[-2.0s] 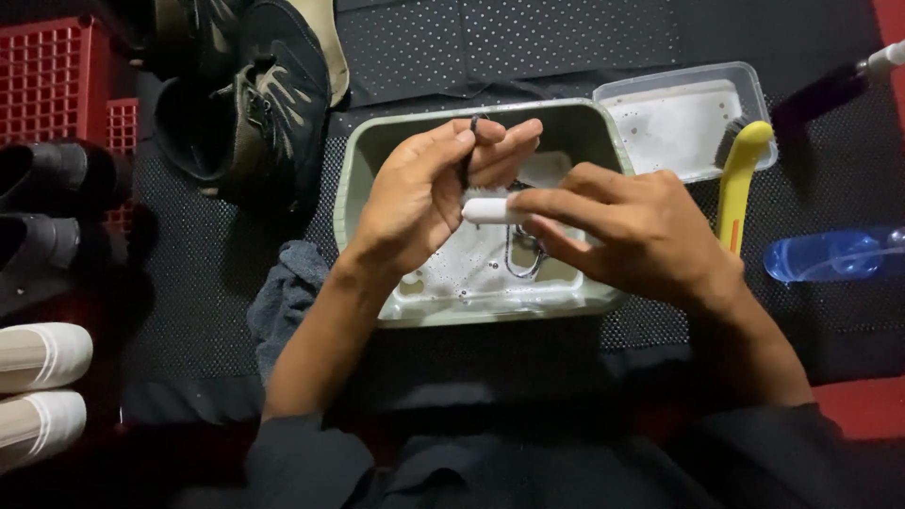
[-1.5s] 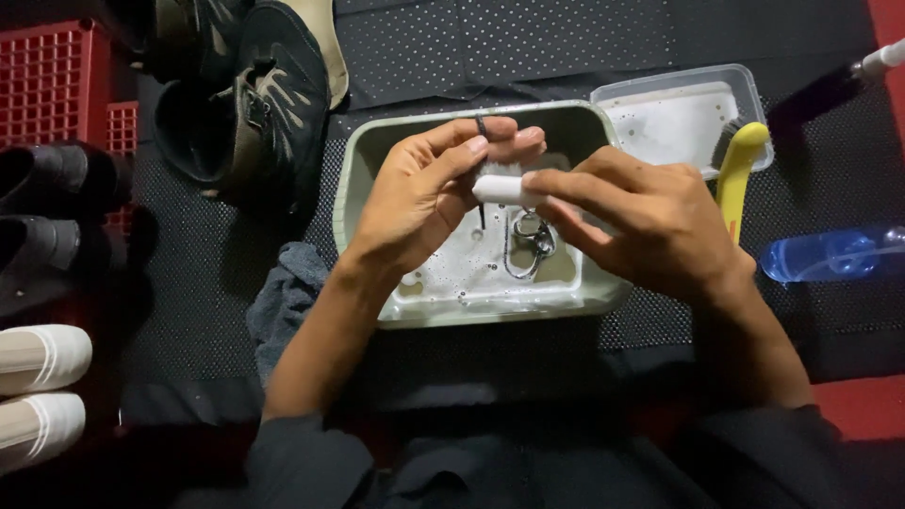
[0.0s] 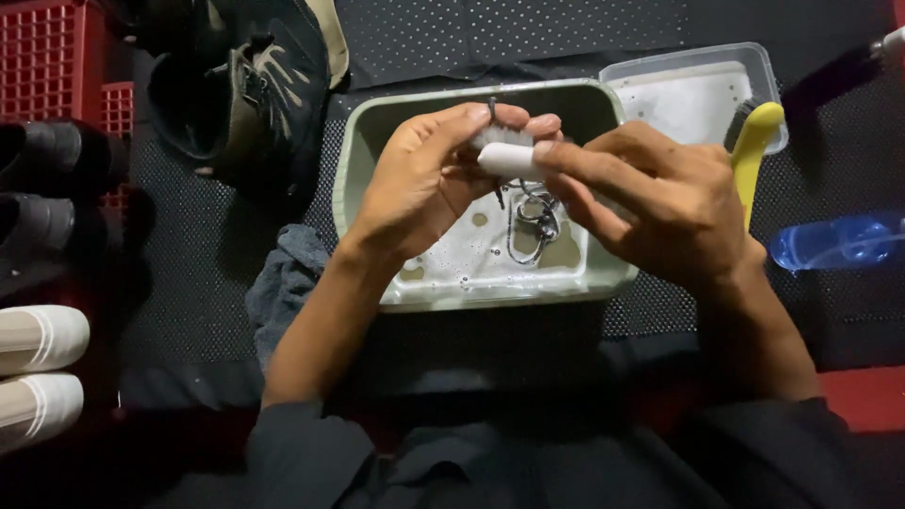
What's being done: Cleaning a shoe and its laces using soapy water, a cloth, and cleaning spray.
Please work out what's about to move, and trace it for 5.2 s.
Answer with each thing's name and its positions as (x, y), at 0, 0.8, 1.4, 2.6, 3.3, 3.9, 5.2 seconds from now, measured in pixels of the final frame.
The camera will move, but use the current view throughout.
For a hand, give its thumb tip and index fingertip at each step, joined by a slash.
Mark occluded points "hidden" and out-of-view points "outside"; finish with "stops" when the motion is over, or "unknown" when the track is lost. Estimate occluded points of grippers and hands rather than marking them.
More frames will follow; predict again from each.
white cleaning brush: (543, 173) (543, 168) (543, 167) (555, 165) (555, 152) (544, 195) (545, 177)
dark speckled shoelace: (518, 195) (516, 191) (512, 193) (513, 190) (512, 185) (502, 171) (511, 197)
left hand: (484, 112)/(522, 123) (482, 109)/(521, 114) (478, 108)/(514, 116) (486, 106)/(535, 123) (474, 103)/(521, 115) (470, 94)/(536, 118) (475, 101)/(537, 122)
right hand: (549, 171)/(542, 148) (547, 173)/(537, 148) (545, 183)/(543, 151) (555, 171)/(552, 144) (556, 157)/(555, 131) (547, 205)/(539, 184) (548, 200)/(531, 168)

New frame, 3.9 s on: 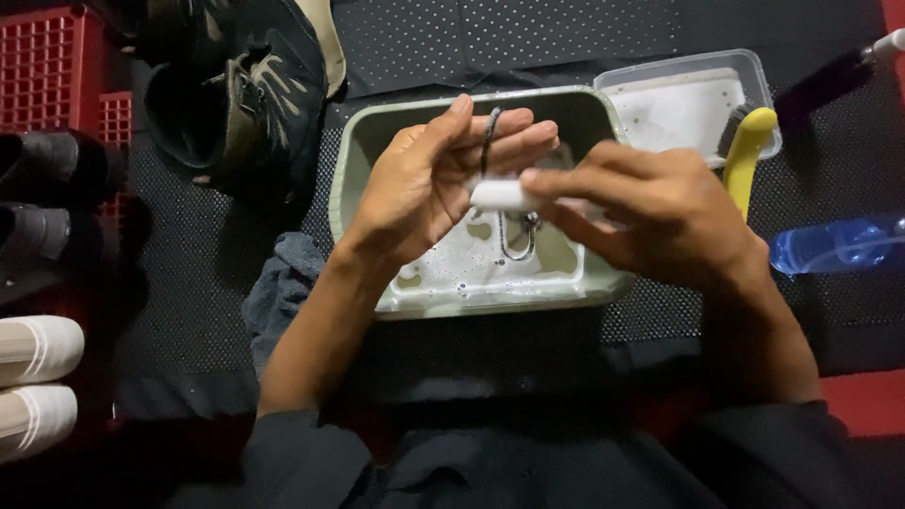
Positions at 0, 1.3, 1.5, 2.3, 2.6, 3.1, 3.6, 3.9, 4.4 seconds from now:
white cleaning brush: (540, 199) (541, 181) (544, 180) (570, 164) (602, 125) (575, 178) (570, 164) (557, 183) (564, 162)
dark speckled shoelace: (498, 175) (507, 201) (507, 200) (507, 188) (511, 165) (509, 196) (511, 186) (504, 203) (513, 189)
left hand: (464, 99)/(532, 122) (470, 106)/(533, 126) (463, 103)/(529, 119) (512, 156)/(537, 126) (521, 184)/(515, 75) (525, 210)/(523, 81) (508, 190)/(531, 82) (478, 120)/(517, 100) (480, 119)/(535, 122)
right hand: (543, 209)/(535, 188) (545, 204)/(527, 172) (545, 203)/(542, 169) (563, 186)/(576, 141) (597, 144)/(624, 89) (573, 200)/(563, 163) (567, 173)/(561, 145) (562, 192)/(550, 169) (571, 171)/(565, 139)

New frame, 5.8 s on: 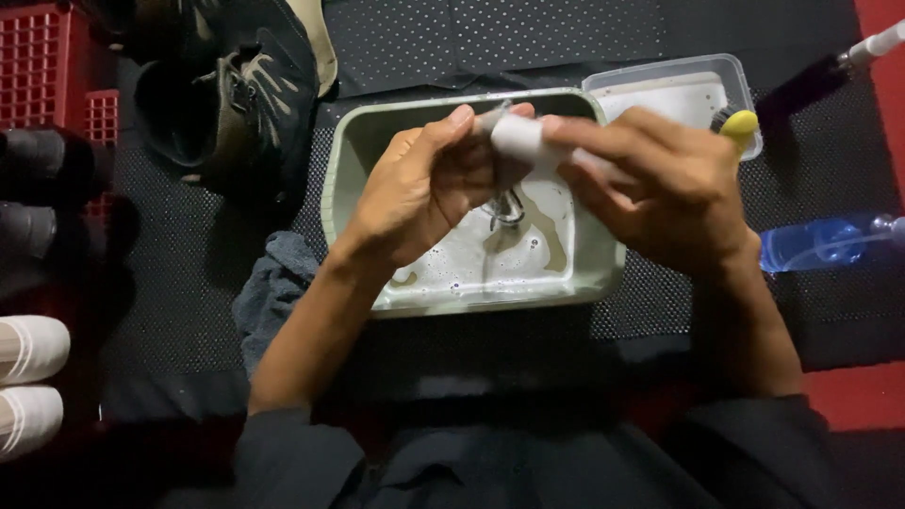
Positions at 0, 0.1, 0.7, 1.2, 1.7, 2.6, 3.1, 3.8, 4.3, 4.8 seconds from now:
white cleaning brush: (559, 151) (538, 211) (570, 139) (547, 164) (529, 228) (538, 203) (540, 185) (538, 203) (539, 197) (558, 148)
dark speckled shoelace: (499, 187) (489, 168) (490, 179) (494, 184) (488, 170) (484, 158) (487, 152) (485, 160) (484, 153) (496, 171)
left hand: (466, 113)/(519, 122) (460, 105)/(525, 114) (460, 110)/(519, 120) (464, 109)/(528, 121) (457, 105)/(522, 112) (448, 95)/(515, 97) (458, 97)/(521, 101) (452, 96)/(517, 95) (453, 97)/(516, 93) (464, 104)/(521, 92)
right hand: (564, 156)/(554, 127) (547, 231)/(521, 201) (570, 152)/(570, 116) (550, 173)/(541, 139) (534, 237)/(506, 223) (543, 219)/(517, 196) (547, 198)/(535, 173) (547, 224)/(518, 193) (543, 215)/(529, 179) (562, 159)/(556, 124)

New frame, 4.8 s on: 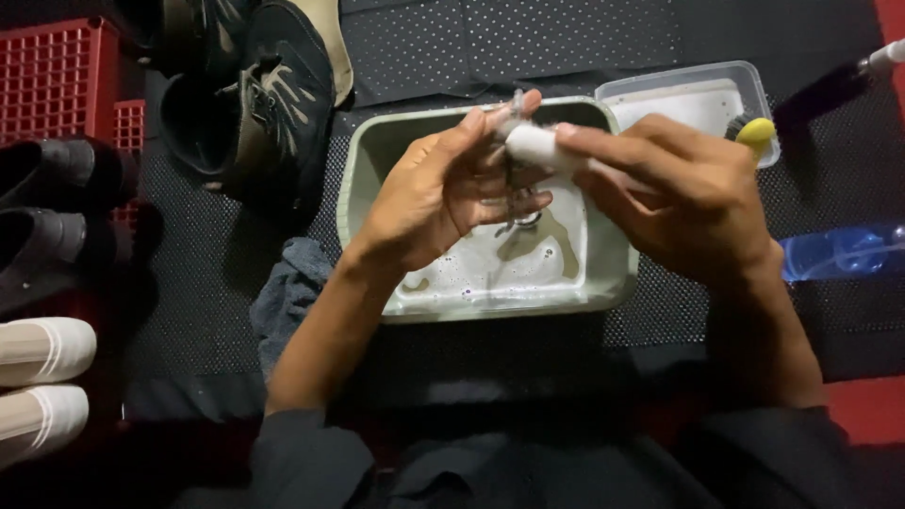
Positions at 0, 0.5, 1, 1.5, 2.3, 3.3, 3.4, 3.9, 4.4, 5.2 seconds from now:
white cleaning brush: (571, 158) (555, 217) (563, 253) (558, 214) (562, 233) (572, 198) (574, 205) (576, 186) (594, 167) (576, 176)
dark speckled shoelace: (509, 181) (506, 170) (516, 175) (505, 165) (495, 168) (512, 167) (519, 174) (522, 205) (524, 191) (522, 199)
left hand: (479, 116)/(534, 103) (479, 118)/(522, 78) (490, 120)/(525, 70) (491, 132)/(507, 64) (485, 124)/(486, 49) (525, 211)/(528, 90) (510, 226)/(532, 106) (530, 252)/(531, 104) (435, 127)/(551, 128) (435, 109)/(556, 134)
right hand: (575, 169)/(570, 135) (570, 241)/(540, 206) (574, 271)/(536, 241) (565, 237)/(539, 209) (575, 249)/(540, 225) (570, 206)/(559, 173) (577, 217)/(564, 187) (580, 209)/(572, 166) (598, 166)/(596, 139) (570, 183)/(575, 149)

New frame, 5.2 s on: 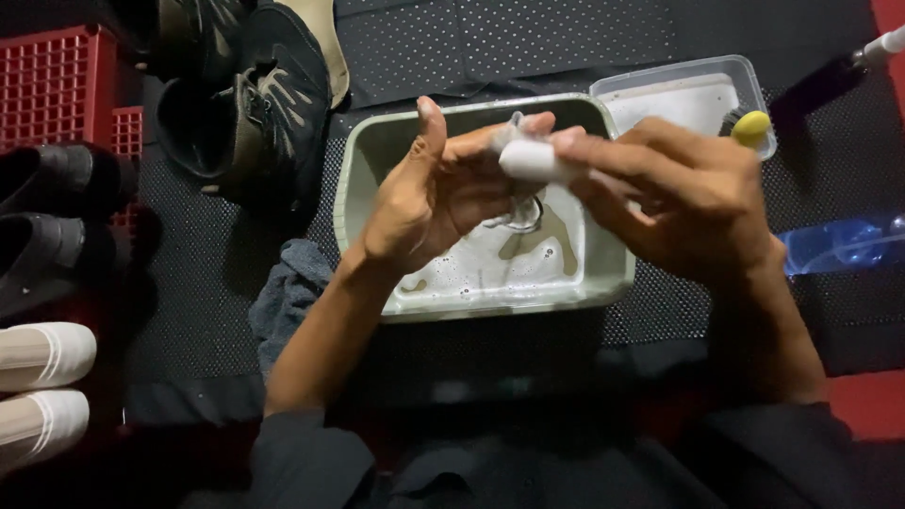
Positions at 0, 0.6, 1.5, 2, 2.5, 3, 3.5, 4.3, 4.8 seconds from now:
white cleaning brush: (568, 171) (548, 217) (568, 161) (557, 205) (518, 243) (557, 200) (554, 217) (559, 199) (593, 155)
dark speckled shoelace: (515, 195) (494, 174) (499, 189) (529, 165) (508, 180) (496, 172) (497, 179) (493, 172) (509, 190)
left hand: (426, 106)/(548, 129) (412, 92)/(544, 110) (423, 99)/(547, 115) (484, 147)/(568, 121) (427, 98)/(533, 88) (466, 110)/(535, 110) (465, 109)/(539, 113) (461, 108)/(538, 117) (472, 114)/(549, 126)
right hand: (563, 179)/(567, 144) (557, 234)/(538, 206) (566, 174)/(561, 147) (523, 205)/(549, 181) (527, 241)/(528, 211) (566, 210)/(563, 185) (566, 223)/(557, 203) (575, 216)/(570, 190) (587, 171)/(597, 150)

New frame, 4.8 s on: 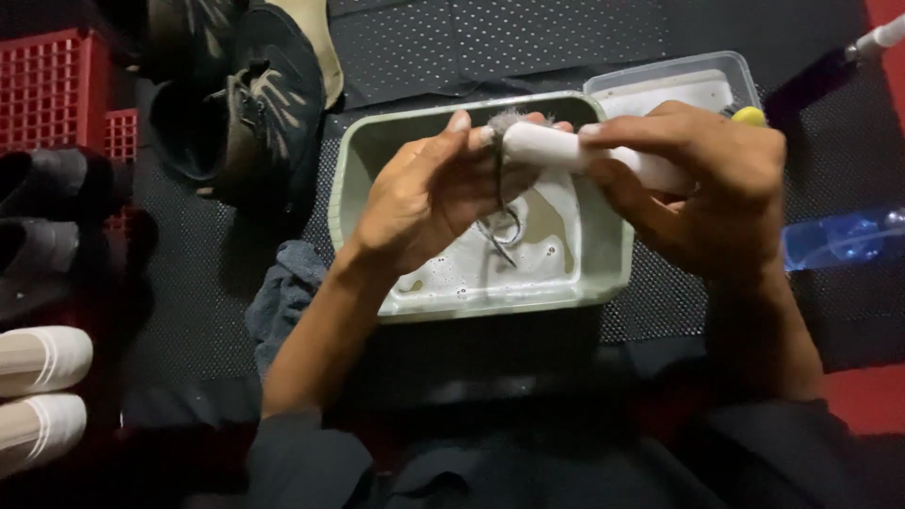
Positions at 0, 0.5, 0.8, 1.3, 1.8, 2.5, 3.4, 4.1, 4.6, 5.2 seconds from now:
white cleaning brush: (583, 153) (543, 210) (548, 182) (536, 211) (539, 235) (558, 167) (550, 169) (553, 169) (556, 161) (542, 190)
dark speckled shoelace: (499, 189) (483, 179) (492, 206) (480, 177) (510, 186) (486, 197) (483, 200) (477, 201) (484, 198) (481, 212)
left hand: (460, 114)/(539, 125) (453, 113)/(529, 114) (452, 114)/(532, 112) (439, 108)/(524, 103) (438, 144)/(553, 127) (452, 106)/(520, 108) (455, 112)/(522, 122) (448, 116)/(520, 117) (451, 118)/(519, 123) (447, 118)/(528, 114)
right hand: (577, 169)/(586, 148) (551, 222)/(542, 192) (553, 192)/(551, 170) (539, 224)/(531, 199) (510, 212)/(528, 190) (554, 185)/(576, 133) (547, 193)/(549, 171) (556, 187)/(555, 165) (554, 176)/(555, 153) (547, 200)/(548, 174)

